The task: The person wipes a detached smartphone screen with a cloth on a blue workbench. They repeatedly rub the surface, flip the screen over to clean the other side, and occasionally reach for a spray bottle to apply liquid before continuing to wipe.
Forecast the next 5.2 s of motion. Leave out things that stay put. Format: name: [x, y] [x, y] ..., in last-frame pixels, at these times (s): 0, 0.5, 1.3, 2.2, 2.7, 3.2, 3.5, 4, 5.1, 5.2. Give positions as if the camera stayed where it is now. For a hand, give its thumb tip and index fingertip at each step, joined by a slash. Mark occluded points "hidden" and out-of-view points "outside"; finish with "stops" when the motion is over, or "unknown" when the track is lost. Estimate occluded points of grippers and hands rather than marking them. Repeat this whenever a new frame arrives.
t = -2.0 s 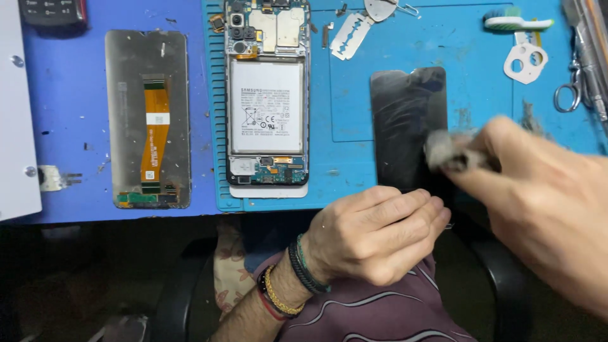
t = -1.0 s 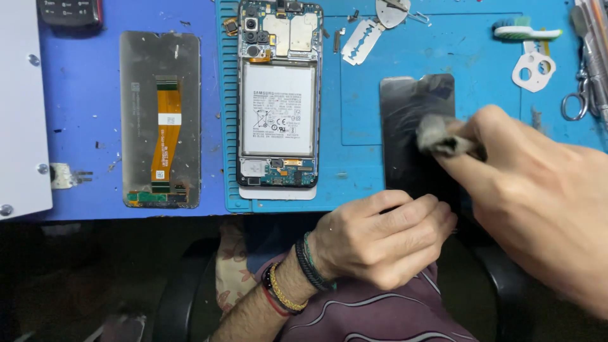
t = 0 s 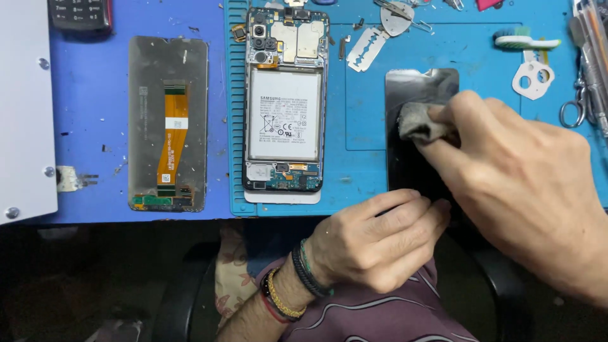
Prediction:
grey cleaning cloth: [421, 123] [527, 126] [421, 159] [413, 142] [432, 143] [432, 139] [433, 107] [410, 106] [409, 101] [414, 127]
black glossy smartphone screen: [421, 148] [430, 134] [430, 120] [427, 114] [431, 115] [430, 112] [425, 126] [417, 132] [413, 134] [433, 97]
left hand: [432, 233]/[443, 221] [449, 214]/[456, 204] [436, 211]/[431, 222] [434, 210]/[428, 219] [440, 205]/[441, 213] [441, 206]/[439, 212] [441, 200]/[438, 208] [439, 207]/[436, 213] [444, 210]/[438, 217] [444, 207]/[438, 218]
right hand: [449, 146]/[439, 131] [534, 140]/[511, 130] [452, 184]/[432, 170] [447, 165]/[433, 157] [474, 174]/[439, 153] [473, 174]/[446, 158] [475, 128]/[446, 115] [441, 122]/[411, 106] [438, 123]/[421, 111] [450, 147]/[424, 128]

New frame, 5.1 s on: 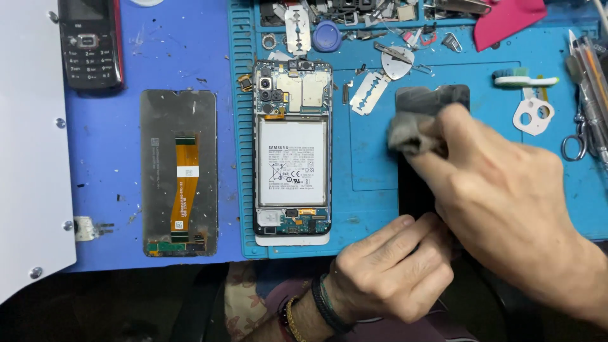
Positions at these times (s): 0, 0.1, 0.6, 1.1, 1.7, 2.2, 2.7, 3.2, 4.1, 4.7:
grey cleaning cloth: [410, 135] [416, 160] [417, 160] [419, 167] [432, 125] [441, 132] [455, 135] [470, 145] [468, 270] outside
black glossy smartphone screen: [416, 171] [435, 136] [439, 136] [445, 141] [443, 172] [450, 167] [458, 164] [466, 166] [486, 233] [486, 233]
left hand: [448, 249]/[443, 255] [448, 246]/[443, 256] [452, 247]/[448, 253] [454, 249]/[450, 257] [462, 245]/[453, 247] [465, 246]/[457, 242] [465, 245]/[457, 244] [469, 247]/[463, 246] outside/[521, 328] outside
right hand: [440, 157]/[422, 144] [451, 180]/[426, 162] [446, 182]/[435, 173] [452, 194]/[439, 179] [460, 147]/[442, 130] [471, 153]/[457, 138] [485, 160]/[472, 153] [504, 167]/[487, 154] [481, 313]/[461, 276] outside

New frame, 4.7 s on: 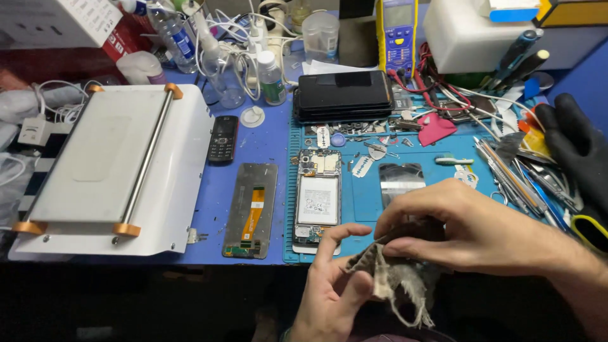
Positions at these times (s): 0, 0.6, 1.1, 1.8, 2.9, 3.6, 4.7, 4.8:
grey cleaning cloth: [399, 271] [359, 310] [340, 291] [362, 290] [349, 307] [349, 294] [372, 293] [389, 286]
clear plastic spray bottle: [222, 74] [222, 74] [257, 83] outside [240, 74] [226, 54] [236, 66] [236, 66]
left hand: [370, 280]/[393, 283] [356, 328]/[355, 335] [362, 299]/[348, 321] [349, 273]/[356, 278] [331, 280]/[342, 287] [347, 300]/[345, 285] [376, 300]/[377, 286] [397, 293]/[397, 278]
right hand: [395, 253]/[385, 244] [194, 63]/outside [254, 35]/outside [444, 327]/[393, 296] [252, 29]/[256, 49] [201, 12]/outside [378, 256]/[352, 213] [416, 309]/[373, 261]

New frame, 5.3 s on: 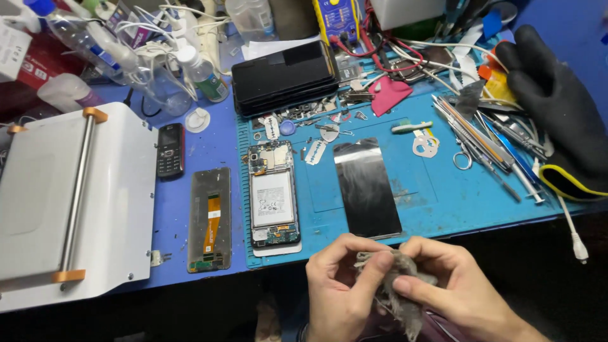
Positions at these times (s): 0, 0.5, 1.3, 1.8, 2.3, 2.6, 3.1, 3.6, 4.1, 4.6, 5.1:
grey cleaning cloth: [399, 290] [419, 264] [471, 201] [409, 184] [380, 193] [367, 201] [363, 185] [361, 181] [362, 175] [360, 174] [359, 170]
left hand: [388, 261]/[385, 258] [403, 272]/[399, 264] [411, 259]/[403, 234] [397, 234]/[400, 213] [398, 239]/[402, 230] stops
right hand: [398, 288]/[400, 279] [411, 272]/[416, 258] [458, 218]/[456, 198] [421, 203]/[395, 186] [402, 219]/[374, 198] [387, 228]/[360, 205] [384, 210]/[355, 188] [379, 203]/[352, 181] [376, 198]/[353, 179] [377, 193]/[351, 176] [388, 187]/[353, 172]

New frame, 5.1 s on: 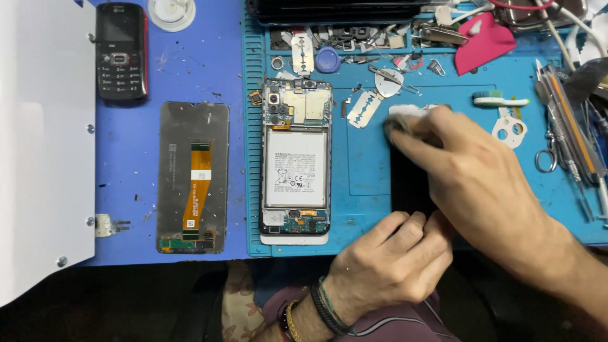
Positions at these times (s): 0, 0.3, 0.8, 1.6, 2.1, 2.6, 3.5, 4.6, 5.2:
grey cleaning cloth: [404, 127] [409, 136] [412, 134] [417, 108] [418, 115] [409, 121] [416, 163] [456, 111] [444, 138]
black glossy smartphone screen: [411, 171] [416, 173] [421, 175] [425, 174] [428, 176] [425, 182] [440, 154] [435, 172] [439, 174]
left hand: [439, 240]/[443, 233] [443, 241]/[446, 236] [445, 239]/[449, 230] [448, 238]/[456, 226] [449, 242]/[459, 226] [447, 240]/[458, 226] [448, 248]/[455, 239] [440, 239]/[459, 229] [445, 239]/[461, 228]
right hand: [439, 163]/[394, 129] [442, 175]/[403, 138] [433, 168]/[402, 137] [434, 137]/[404, 110] [435, 144]/[410, 116] [415, 157]/[392, 121] [428, 201]/[403, 167] [461, 142]/[442, 108] [452, 170]/[438, 141]

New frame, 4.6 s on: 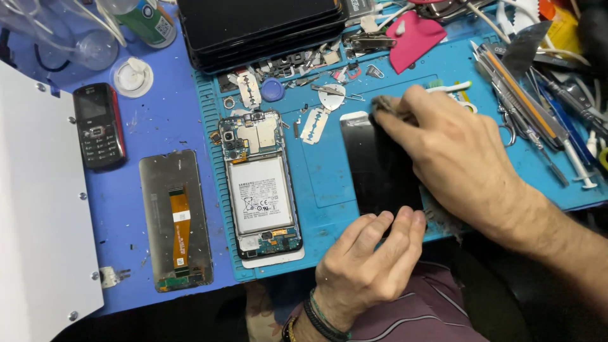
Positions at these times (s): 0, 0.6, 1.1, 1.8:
grey cleaning cloth: [391, 107] [388, 133] [392, 134] [411, 136]
right hand: [406, 133]/[379, 108] [404, 161]/[383, 138] [411, 161]/[389, 141] [435, 164]/[399, 135]

